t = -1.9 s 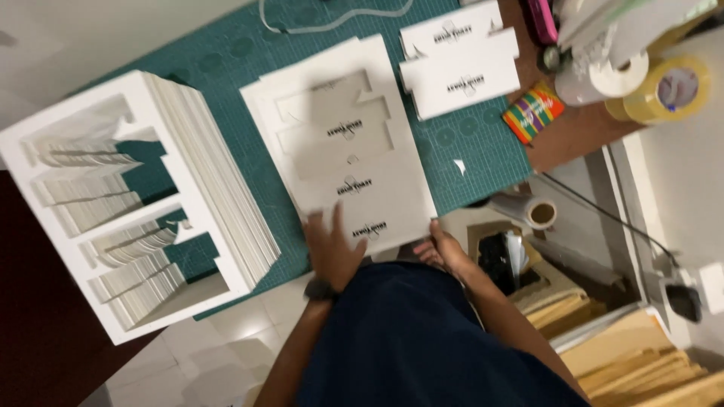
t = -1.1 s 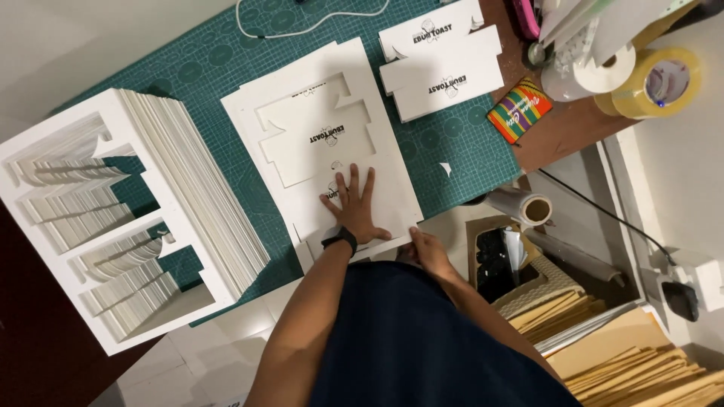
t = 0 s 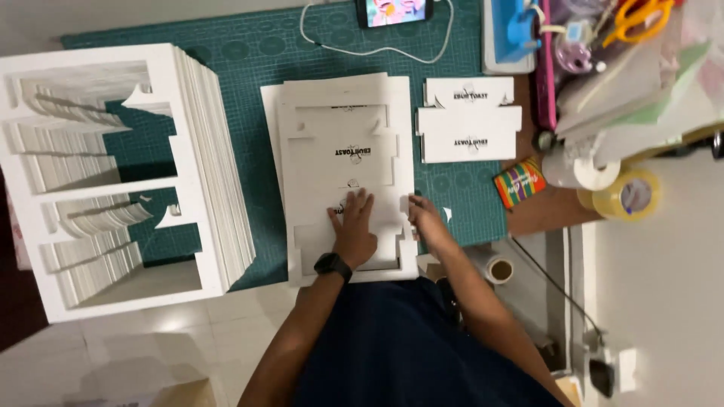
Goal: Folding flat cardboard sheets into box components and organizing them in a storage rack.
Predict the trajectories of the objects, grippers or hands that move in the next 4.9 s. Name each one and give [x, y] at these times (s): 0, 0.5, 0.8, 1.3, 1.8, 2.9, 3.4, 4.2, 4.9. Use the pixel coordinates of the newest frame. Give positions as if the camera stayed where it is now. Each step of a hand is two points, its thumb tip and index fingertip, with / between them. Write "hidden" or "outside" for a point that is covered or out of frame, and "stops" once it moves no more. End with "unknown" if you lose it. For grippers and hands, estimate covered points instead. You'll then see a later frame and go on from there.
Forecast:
left hand: [370, 234]/[372, 194] [391, 198]/[334, 167] [390, 199]/[331, 168] [392, 199]/[330, 168] [391, 195]/[326, 169] [389, 194]/[327, 168] [387, 193]/[326, 167] [369, 204]/[322, 174] [301, 217]/[284, 207]
right hand: [411, 208]/[411, 198] [400, 200]/[406, 202] [393, 202]/[405, 200] [398, 204]/[408, 201] [395, 207]/[403, 202] [387, 216]/[405, 220] [390, 221]/[402, 227] [390, 211]/[403, 205] [393, 216]/[420, 194]

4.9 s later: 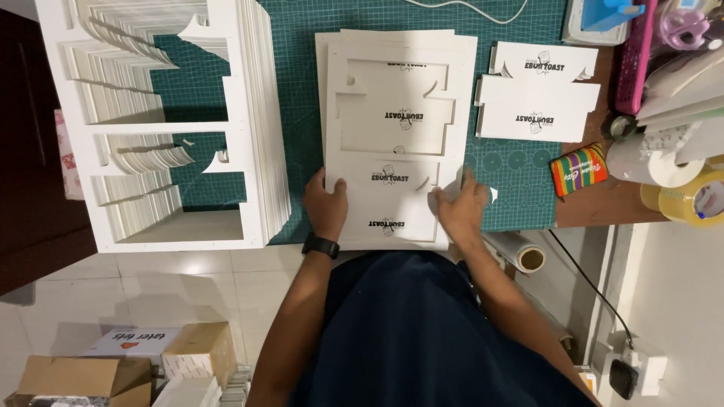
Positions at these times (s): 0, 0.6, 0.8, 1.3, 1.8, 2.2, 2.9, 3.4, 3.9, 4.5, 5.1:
white die-cut cardboard frame sheets: [391, 157] [393, 164] [394, 162] [395, 157] [393, 157] [396, 162] [400, 160] [401, 159] [404, 159] [398, 159] [413, 161]
left hand: [340, 180]/[323, 169] [344, 172]/[336, 177] [343, 171]/[336, 179] [351, 157]/[332, 162] [347, 164]/[336, 170] [351, 175]/[338, 180] [354, 193]/[345, 198] [355, 192]/[350, 203] [354, 196]/[353, 205] [352, 187]/[349, 194] [364, 197]/[358, 190]
right hand: [437, 191]/[469, 171] [350, 178]/[364, 194] [353, 176]/[363, 188] [352, 176]/[362, 187] [352, 174]/[361, 188] [356, 180]/[366, 194] [353, 182]/[361, 191] [353, 175]/[364, 189] [354, 175]/[364, 188] [352, 174]/[364, 188] [360, 171]/[363, 185]

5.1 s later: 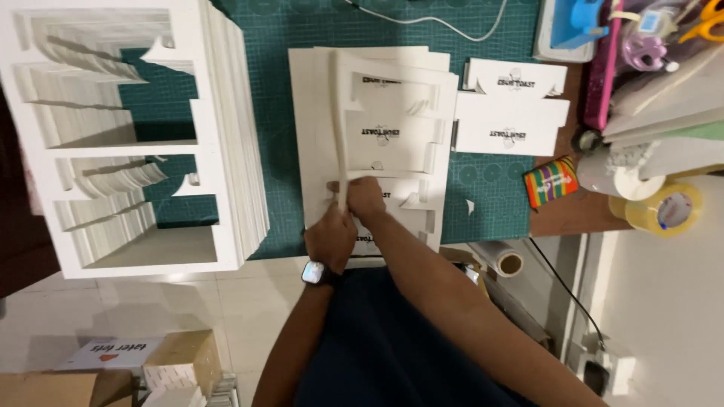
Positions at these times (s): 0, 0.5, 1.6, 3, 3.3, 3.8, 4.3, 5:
white die-cut cardboard frame sheets: [390, 173] [372, 168] [392, 172] [414, 174] [287, 205] [58, 211] [28, 221] [101, 153]
left hand: [341, 209]/[336, 202] [329, 192]/[332, 205] [340, 194]/[341, 191] [380, 294]/[361, 267] [199, 370]/[179, 344] outside outside [19, 200]/[42, 183]
right hand: [337, 184]/[341, 197] [378, 203]/[375, 194] [436, 214]/[434, 167] [410, 212]/[428, 147] [319, 229]/[327, 158] [213, 231]/[207, 166] [209, 264]/[193, 190] [188, 207]/[178, 143]

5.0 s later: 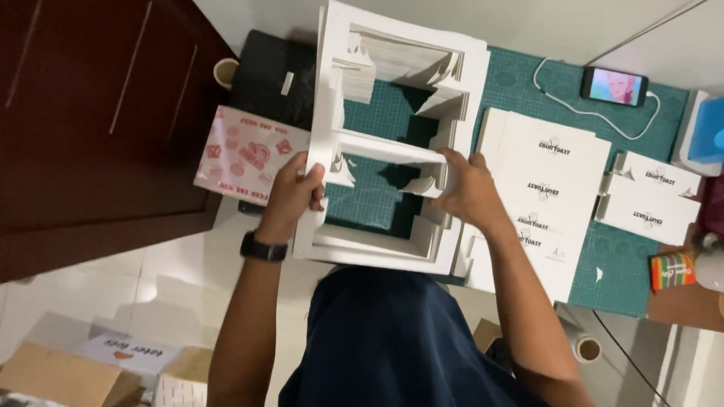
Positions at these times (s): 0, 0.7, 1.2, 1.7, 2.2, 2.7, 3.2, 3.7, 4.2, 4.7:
left hand: [322, 166]/[324, 159] [324, 159]/[317, 156] [334, 164]/[306, 122] [323, 179]/[342, 137] [323, 172]/[342, 132] [317, 169]/[341, 133] [324, 179]/[345, 128] [324, 179]/[342, 133] stops
right hand: [429, 207]/[440, 156] [429, 207]/[442, 157] [430, 205]/[443, 157] [428, 206]/[445, 150] [446, 58]/[462, 27] [455, 50]/[472, 11] [484, 45]/[488, 15] [452, 114]/[465, 81] [457, 92]/[462, 70] [431, 208]/[427, 155]

